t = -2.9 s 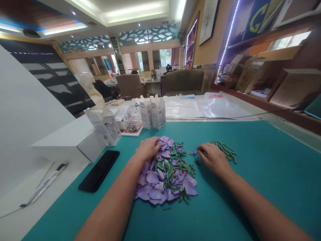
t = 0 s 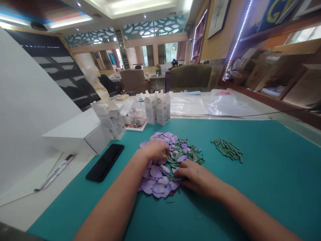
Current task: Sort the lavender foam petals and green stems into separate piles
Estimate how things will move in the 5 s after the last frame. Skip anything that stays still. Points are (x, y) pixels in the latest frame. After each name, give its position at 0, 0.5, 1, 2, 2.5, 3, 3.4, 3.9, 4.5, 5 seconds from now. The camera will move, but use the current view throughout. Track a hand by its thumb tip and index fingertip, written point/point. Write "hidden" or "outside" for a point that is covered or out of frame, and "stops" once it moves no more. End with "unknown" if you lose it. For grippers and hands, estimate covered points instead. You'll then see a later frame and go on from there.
left hand: (164, 158)/(166, 158) (168, 162)/(163, 159) (167, 158)/(167, 159) (172, 157)/(176, 158) (189, 158)/(191, 155) (199, 187)/(198, 179) (192, 176)/(192, 171) (180, 148)/(184, 150) (171, 144)/(174, 144) (168, 145)/(172, 145)
right hand: (181, 182)/(176, 181) (183, 165)/(178, 165) (184, 163)/(179, 164) (187, 157)/(180, 154) (221, 141)/(220, 143) (227, 141)/(226, 139) (220, 146)/(219, 140) (199, 150)/(196, 152) (186, 151)/(183, 152) (177, 151)/(178, 152)

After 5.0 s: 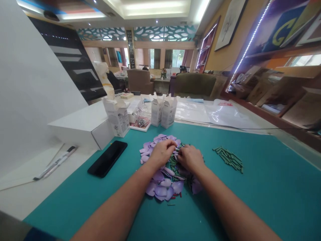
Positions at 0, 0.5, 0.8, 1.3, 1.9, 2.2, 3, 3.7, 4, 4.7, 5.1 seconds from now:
bunch of green stems: (229, 159) (229, 159) (229, 159) (224, 153) (202, 143) (197, 140) (202, 143) stops
lavender foam bud: hidden hidden hidden hidden hidden hidden (182, 146) (182, 148) (191, 157) (237, 161) (245, 167)
left hand: (174, 147)/(177, 148) (176, 150)/(179, 150) (177, 149)/(177, 150) (178, 149)/(179, 150) (177, 148)/(177, 150) (177, 148)/(177, 150) (177, 147)/(178, 149) (178, 148)/(178, 144) (182, 154)/(185, 151) (168, 161)/(171, 162) (168, 174)/(171, 174)
right hand: (180, 154)/(180, 156) (177, 153)/(178, 153) (192, 156)/(194, 145) (217, 158)/(223, 145) (199, 145)/(197, 140) (194, 142)/(193, 137) (187, 149)/(184, 145) (186, 145)/(179, 144) (188, 157)/(187, 156) (236, 157)/(238, 156) (217, 156)/(214, 155)

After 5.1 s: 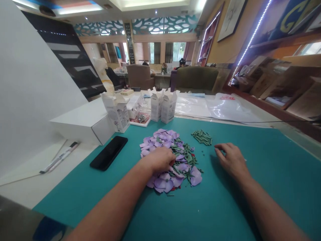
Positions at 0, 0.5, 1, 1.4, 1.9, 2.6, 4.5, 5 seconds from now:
lavender foam bud: hidden hidden (185, 156) (210, 147) (220, 149) (232, 152) (230, 148) (230, 148)
left hand: (167, 167)/(170, 167) (166, 166)/(169, 166) (186, 157)/(184, 158) (176, 145)/(177, 145) (142, 142)/(144, 143) (147, 149)/(147, 148) (156, 152)/(156, 153) (158, 156)/(156, 155)
right hand: (216, 149)/(213, 148) (214, 148)/(211, 149) (192, 161)/(188, 158) (210, 148)/(212, 150) unknown

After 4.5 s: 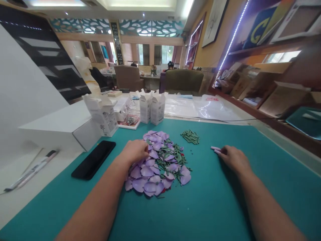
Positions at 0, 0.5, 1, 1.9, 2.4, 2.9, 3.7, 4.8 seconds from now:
lavender foam bud: hidden hidden hidden (176, 159) (209, 146) hidden hidden hidden
left hand: (146, 155)/(146, 156) (148, 159)/(147, 158) (149, 157)/(147, 157) (175, 161)/(175, 155) (147, 138)/(148, 139) (141, 146)/(142, 147) (139, 159)/(141, 159) (140, 164)/(139, 163)

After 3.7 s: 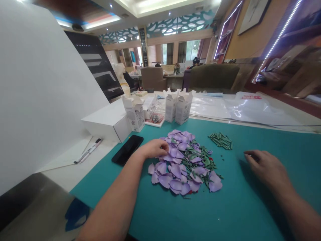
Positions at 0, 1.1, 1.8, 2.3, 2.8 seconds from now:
lavender foam bud: hidden (166, 158) (203, 165) (248, 155) (246, 158)
left hand: (165, 154)/(166, 155) (165, 159)/(164, 158) (205, 169)/(200, 162) (150, 137)/(148, 135) (135, 154)/(131, 138)
right hand: (246, 155)/(244, 156) (246, 154)/(243, 155) (206, 169)/(200, 166) (248, 156)/(250, 157) (245, 157)/(248, 159)

